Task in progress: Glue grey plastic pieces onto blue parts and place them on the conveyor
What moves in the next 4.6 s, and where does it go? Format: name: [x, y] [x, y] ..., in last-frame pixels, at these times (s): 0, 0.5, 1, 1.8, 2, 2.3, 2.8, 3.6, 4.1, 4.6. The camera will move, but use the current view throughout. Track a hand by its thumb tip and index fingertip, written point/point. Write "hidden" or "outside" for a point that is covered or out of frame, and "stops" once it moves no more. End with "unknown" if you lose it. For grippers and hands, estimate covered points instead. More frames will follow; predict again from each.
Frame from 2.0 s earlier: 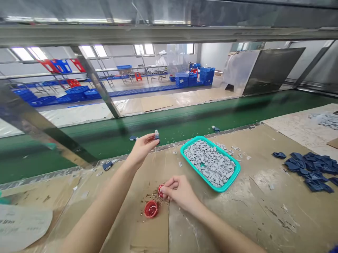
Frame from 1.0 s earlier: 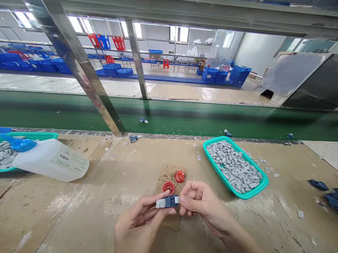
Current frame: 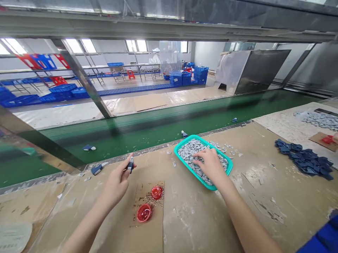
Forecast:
blue part with grey tip: [130, 165] [138, 146] [125, 146] hidden hidden hidden hidden hidden hidden hidden
blue part with grey tip: [184, 134] [184, 134] [166, 137] [62, 201] [56, 244] outside [104, 241] outside outside outside
small grey plastic piece: hidden [181, 161] [164, 182] [152, 195] [151, 196] [150, 197] [157, 195] [154, 195] [151, 197] [152, 203]
left hand: [129, 169]/[132, 155] [138, 149]/[144, 138] [169, 136]/[166, 135] [113, 191]/[116, 179] [94, 231]/[94, 217] [107, 246]/[107, 232] [136, 230]/[128, 227] [118, 249]/[108, 245] outside/[111, 250] [127, 242]/[120, 240]
right hand: [197, 160]/[195, 157] [182, 162]/[183, 163] [163, 182]/[167, 183] [151, 193]/[158, 196] [151, 195]/[161, 194] [151, 195]/[167, 190] [158, 192]/[172, 188] [154, 193]/[169, 186] [152, 195]/[168, 187] [151, 202]/[169, 189]

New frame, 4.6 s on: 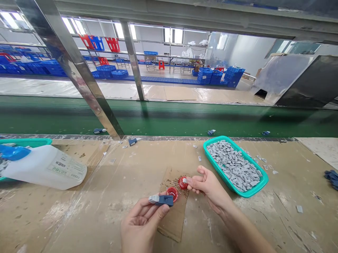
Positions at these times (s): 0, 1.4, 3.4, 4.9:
blue part with grey tip: [162, 200] [194, 158] [153, 121] [153, 121]
white glue bottle with blue nozzle: [45, 167] [45, 167] [76, 165] [151, 159]
left hand: [169, 203]/[160, 199] [179, 161]/[179, 155] [94, 160]/[58, 155] [153, 166]/[170, 159]
right hand: [187, 179]/[200, 175] [219, 162]/[215, 172] [232, 169]/[233, 170] [233, 160]/[224, 156]

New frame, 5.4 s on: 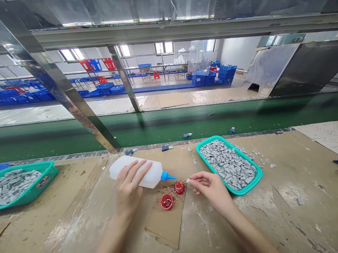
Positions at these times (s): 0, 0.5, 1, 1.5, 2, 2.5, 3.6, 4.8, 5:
blue part with grey tip: [187, 136] [187, 136] [187, 136] [166, 136] [169, 158] [180, 186] [183, 167] [132, 137] [132, 137]
blue part with grey tip: [232, 130] [232, 130] [232, 130] [232, 130] [232, 130] [232, 130] [232, 130] [167, 137] [158, 156]
white glue bottle with blue nozzle: [137, 172] [88, 174] [81, 175] [86, 174] stops
small grey plastic piece: [188, 181] [181, 185] [182, 184] [190, 175] [195, 172] [186, 194] hidden hidden hidden
left hand: [137, 176]/[150, 164] [108, 172]/[80, 173] [121, 165]/[105, 156] [168, 138]/[167, 135] [169, 161]/[168, 156] [184, 195]/[178, 182] [178, 175]/[175, 157] [166, 143]/[166, 138] [157, 164]/[154, 156]
right hand: [190, 180]/[190, 181] [182, 186]/[183, 188] [186, 184]/[185, 184] [192, 175]/[191, 175] [199, 172]/[200, 167] [190, 195]/[192, 180] [204, 167]/[201, 168] [191, 174]/[192, 172] [187, 177]/[188, 180]

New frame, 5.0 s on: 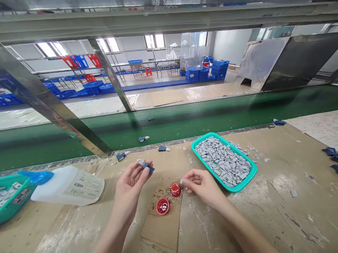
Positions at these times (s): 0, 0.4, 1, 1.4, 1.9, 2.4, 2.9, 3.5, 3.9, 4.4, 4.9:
blue part with grey tip: [146, 167] [146, 179] [156, 190] [163, 196] [156, 148] [141, 147] [124, 145] stops
blue part with grey tip: [164, 148] [164, 148] [164, 148] [164, 148] [164, 148] [164, 148] [152, 160] [159, 178] [169, 186] [170, 192] [165, 176]
small grey plastic piece: [182, 181] [176, 187] [174, 189] [174, 195] hidden hidden hidden hidden hidden hidden hidden
small grey plastic piece: hidden hidden hidden hidden hidden hidden [181, 184] [176, 187] [176, 186] [175, 193] hidden
left hand: [149, 170]/[146, 161] [157, 181]/[149, 177] [171, 194]/[163, 189] [174, 199]/[169, 196] [156, 155]/[153, 142] [160, 144]/[163, 138] [153, 164]/[155, 156] [162, 183]/[160, 177] [170, 191]/[169, 182] [171, 196]/[174, 189] [165, 183]/[160, 160]
right hand: [182, 181]/[184, 183] [175, 187]/[180, 190] [174, 188]/[178, 191] [173, 194]/[178, 192] [216, 162]/[213, 162] [214, 158]/[211, 156] [181, 182]/[183, 184] [177, 183]/[180, 186] [178, 183]/[180, 187] [174, 191]/[176, 188] [190, 172]/[187, 173]

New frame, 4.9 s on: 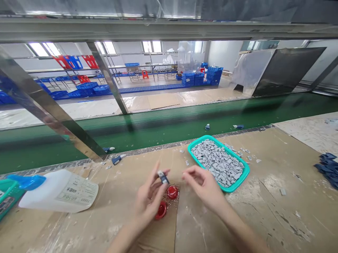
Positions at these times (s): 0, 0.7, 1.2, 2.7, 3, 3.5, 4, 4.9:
blue part with grey tip: [163, 178] [153, 138] [153, 138] [153, 138] [153, 138] [153, 138] [153, 138] hidden
blue part with grey tip: [208, 127] [208, 127] [208, 127] [174, 127] [172, 128] [192, 166] [197, 168] [157, 135]
small grey plastic piece: hidden hidden [184, 180] [178, 182] [188, 168] [187, 174] [186, 179] hidden
left hand: [163, 185]/[158, 162] [150, 148]/[150, 140] [147, 161]/[147, 156] [172, 130]/[170, 128] [167, 134]/[167, 130] [180, 177]/[179, 171] [184, 180]/[183, 170] [154, 141]/[156, 134]
right hand: [187, 173]/[185, 175] [209, 166]/[207, 166] [182, 183]/[185, 180] [178, 179]/[182, 183] [189, 166]/[191, 171] [189, 173]/[191, 176] [186, 177]/[188, 178] [209, 161]/[208, 161]

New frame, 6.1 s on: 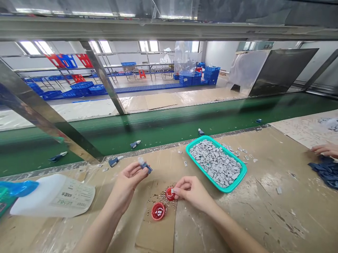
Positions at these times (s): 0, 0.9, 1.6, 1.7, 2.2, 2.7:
blue part with grey tip: [145, 165] [165, 202] [172, 193] [172, 193] [171, 200] [169, 194]
small grey plastic piece: [173, 191] [171, 201] [176, 193] [175, 192] [175, 198] [173, 199]
left hand: [148, 169]/[147, 163] [169, 206]/[165, 197] [167, 202]/[171, 189] [165, 203]/[171, 191] [164, 207]/[171, 196] [170, 205]/[170, 183]
right hand: [172, 189]/[176, 191] [173, 200]/[176, 200] [177, 192]/[175, 190] [176, 192]/[173, 190] [175, 198]/[174, 193] [174, 199]/[173, 199]

